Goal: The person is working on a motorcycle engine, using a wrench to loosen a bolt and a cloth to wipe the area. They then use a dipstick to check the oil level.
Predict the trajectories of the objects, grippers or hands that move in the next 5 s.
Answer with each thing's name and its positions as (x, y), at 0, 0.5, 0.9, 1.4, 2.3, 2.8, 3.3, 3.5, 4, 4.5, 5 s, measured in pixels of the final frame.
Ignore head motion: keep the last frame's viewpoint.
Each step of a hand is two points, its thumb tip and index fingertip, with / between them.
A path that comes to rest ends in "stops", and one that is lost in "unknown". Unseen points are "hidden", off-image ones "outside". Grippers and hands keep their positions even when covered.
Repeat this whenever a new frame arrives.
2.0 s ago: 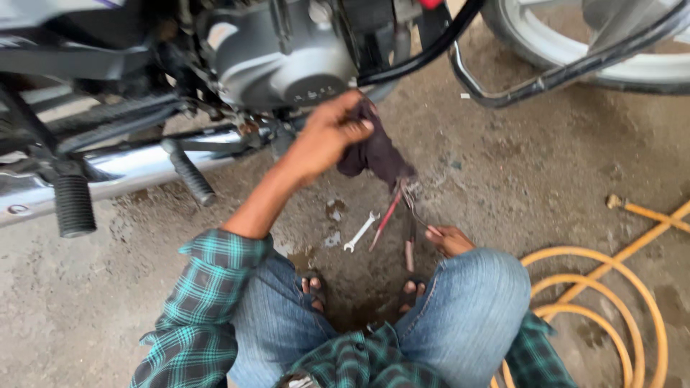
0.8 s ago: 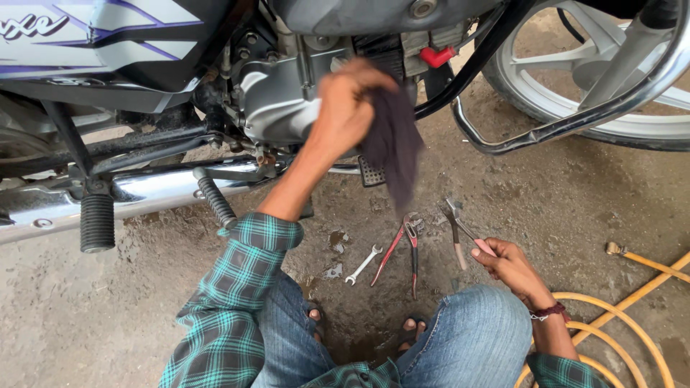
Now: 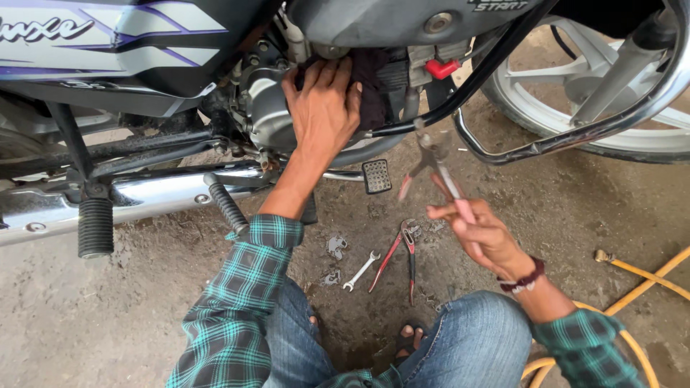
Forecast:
dark maroon cloth: (370, 92) (365, 93) (355, 96) (353, 99) (356, 96) (354, 101) (365, 96) (370, 99) (368, 97) (369, 87) (346, 208)
pliers with faded pink handles: (433, 168) (396, 121) (403, 106) (397, 106) (398, 91) (401, 78) (429, 218) (433, 256) (425, 261) (422, 271) (422, 271)
left hand: (357, 86)/(346, 57) (352, 97)/(354, 61) (371, 90)/(333, 59) (369, 79)/(328, 55) (355, 61)/(307, 25) (358, 70)/(324, 51) (346, 75)/(340, 74) (348, 68)/(343, 72) (347, 65)/(342, 65) (352, 63)/(345, 65) (363, 175)/(352, 173)
right hand: (458, 227)/(438, 213) (404, 204)/(385, 163) (430, 157)/(409, 124) (421, 149)/(406, 114) (433, 128)/(429, 83) (433, 100)/(430, 61) (447, 244)/(438, 240) (446, 268)/(441, 269) (437, 276)/(440, 267) (416, 256)/(406, 233) (401, 139)/(400, 131)

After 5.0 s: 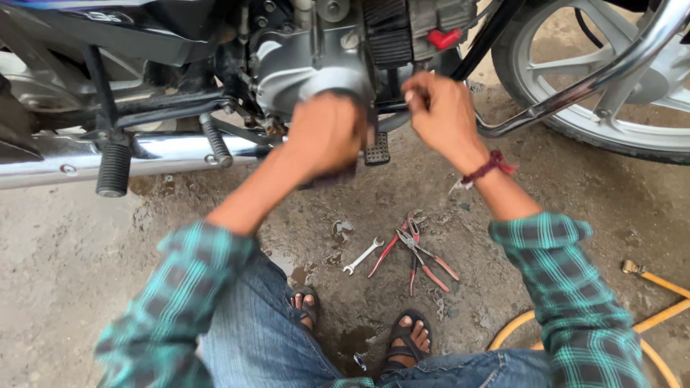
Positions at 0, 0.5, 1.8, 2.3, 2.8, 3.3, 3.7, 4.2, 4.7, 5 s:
dark maroon cloth: (343, 164) hidden (321, 25) (391, 38) (344, 32) (345, 142) (354, 189) stops
oil dipstick with silver cap: (349, 41) (343, 27) hidden (343, 27) (343, 27) (343, 27) (350, 32) (343, 27) (338, 31) (341, 26)
left hand: (362, 132)/(351, 130) (344, 204)/(335, 196) (340, 155)/(336, 139) (346, 196)/(353, 168) (349, 204)/(357, 173) (355, 142)/(350, 114) (352, 191)/(360, 180) (352, 196)/(360, 184) stops
right hand: (400, 97)/(400, 91) (351, 28)/(348, 19) (334, 51)/(316, 25) (406, 50)/(399, 22) (363, 44)/(339, 19) (355, 126)/(349, 91) (371, 28)/(354, 15) (346, 24)/(356, 8) (343, 29)/(352, 24) (340, 27)/(357, 16)

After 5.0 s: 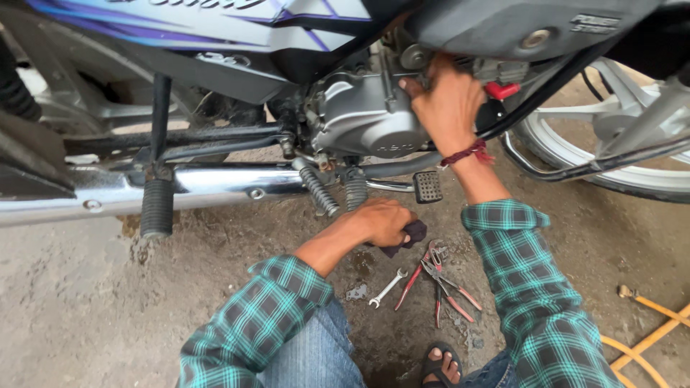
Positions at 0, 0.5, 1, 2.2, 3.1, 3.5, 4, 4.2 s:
dark maroon cloth: (411, 234) (408, 234) (408, 233) (408, 231) (410, 234) (409, 234) (418, 222) (420, 214)
oil dipstick with silver cap: (419, 86) (422, 78) (418, 80) (430, 83) (425, 82) (435, 78) (552, 90) (581, 113)
left hand: (406, 241)/(410, 227) (405, 238)/(410, 223) (403, 238)/(408, 225) (405, 236)/(404, 224) (403, 236)/(410, 226) (402, 238)/(408, 227) (420, 227)/(419, 214) (422, 199)/(421, 188)
right hand: (413, 85)/(432, 77) (416, 86)/(424, 72) (411, 88)/(428, 74) (418, 90)/(428, 70) (419, 85)/(442, 55) (436, 71)/(443, 64) (599, 91)/(629, 76) (638, 109)/(643, 87)

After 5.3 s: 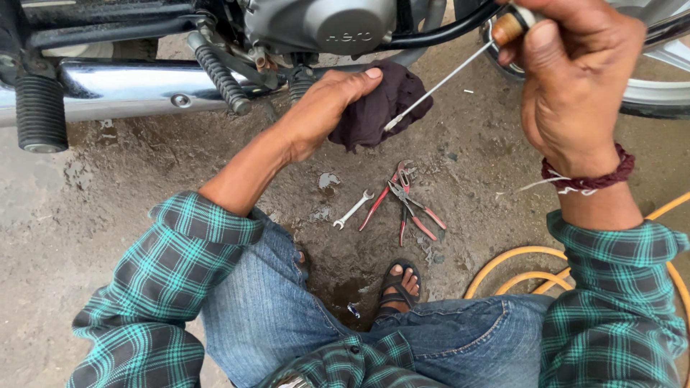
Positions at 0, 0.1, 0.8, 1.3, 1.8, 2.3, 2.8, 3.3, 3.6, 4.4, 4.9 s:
dark maroon cloth: (383, 105) (387, 106) (377, 120) (351, 100) (401, 129) (389, 132) (402, 137) (369, 169) (371, 175) (366, 173) (365, 174)
oil dipstick with silver cap: (472, 59) (456, 58) (439, 74) (510, 41) (402, 65) (513, 33) (452, 60) outside outside outside outside
left hand: (375, 72)/(382, 100) (372, 68)/(385, 92) (386, 105)/(374, 122) (355, 77)/(369, 90) (404, 95)/(413, 101) (391, 110)/(391, 125) (397, 134)/(399, 132) (358, 174)/(353, 169) (362, 181)/(354, 174) (353, 180)/(347, 174) (356, 182)/(349, 173)
right hand: (534, 29)/(518, 12) (509, 29)/(496, 11) (465, 55)/(457, 49) outside/(535, 11) (400, 53)/(404, 50) outside outside/(492, 6) outside outside outside outside

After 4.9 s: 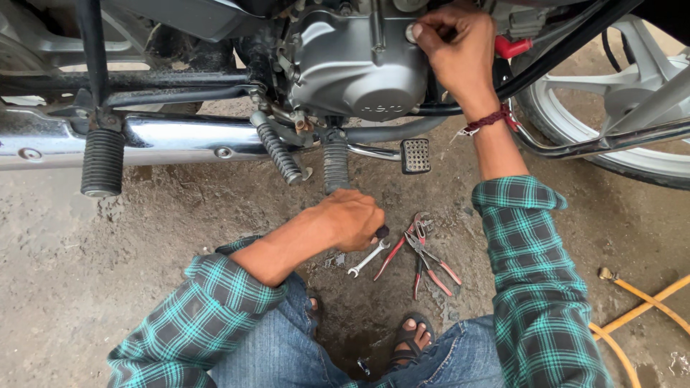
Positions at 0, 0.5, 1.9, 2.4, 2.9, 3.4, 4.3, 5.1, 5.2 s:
right hand: (419, 28)/(423, 25) (420, 26)/(414, 18) (412, 23)/(428, 31) (401, 28)/(419, 39) (420, 19)/(430, 27) (410, 26)/(428, 33) (432, 17)/(435, 23) (436, 40)/(412, 30) (438, 32)/(419, 23)

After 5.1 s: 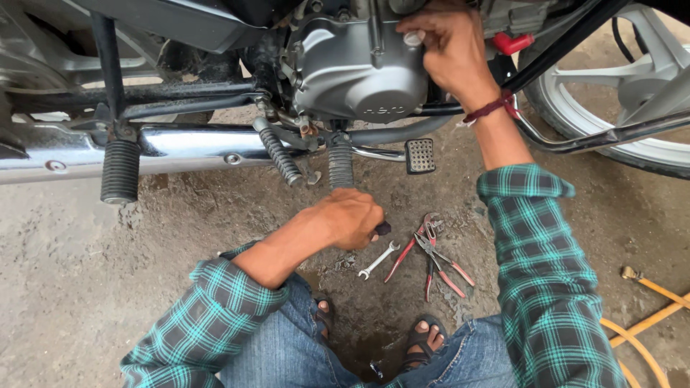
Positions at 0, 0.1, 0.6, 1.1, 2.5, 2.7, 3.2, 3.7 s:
right hand: (430, 34)/(406, 25) (432, 25)/(412, 18) (425, 37)/(417, 29) (412, 39)/(416, 18) (405, 44)/(419, 25) (408, 44)/(422, 23) (411, 40)/(426, 20) (410, 45)/(419, 21)

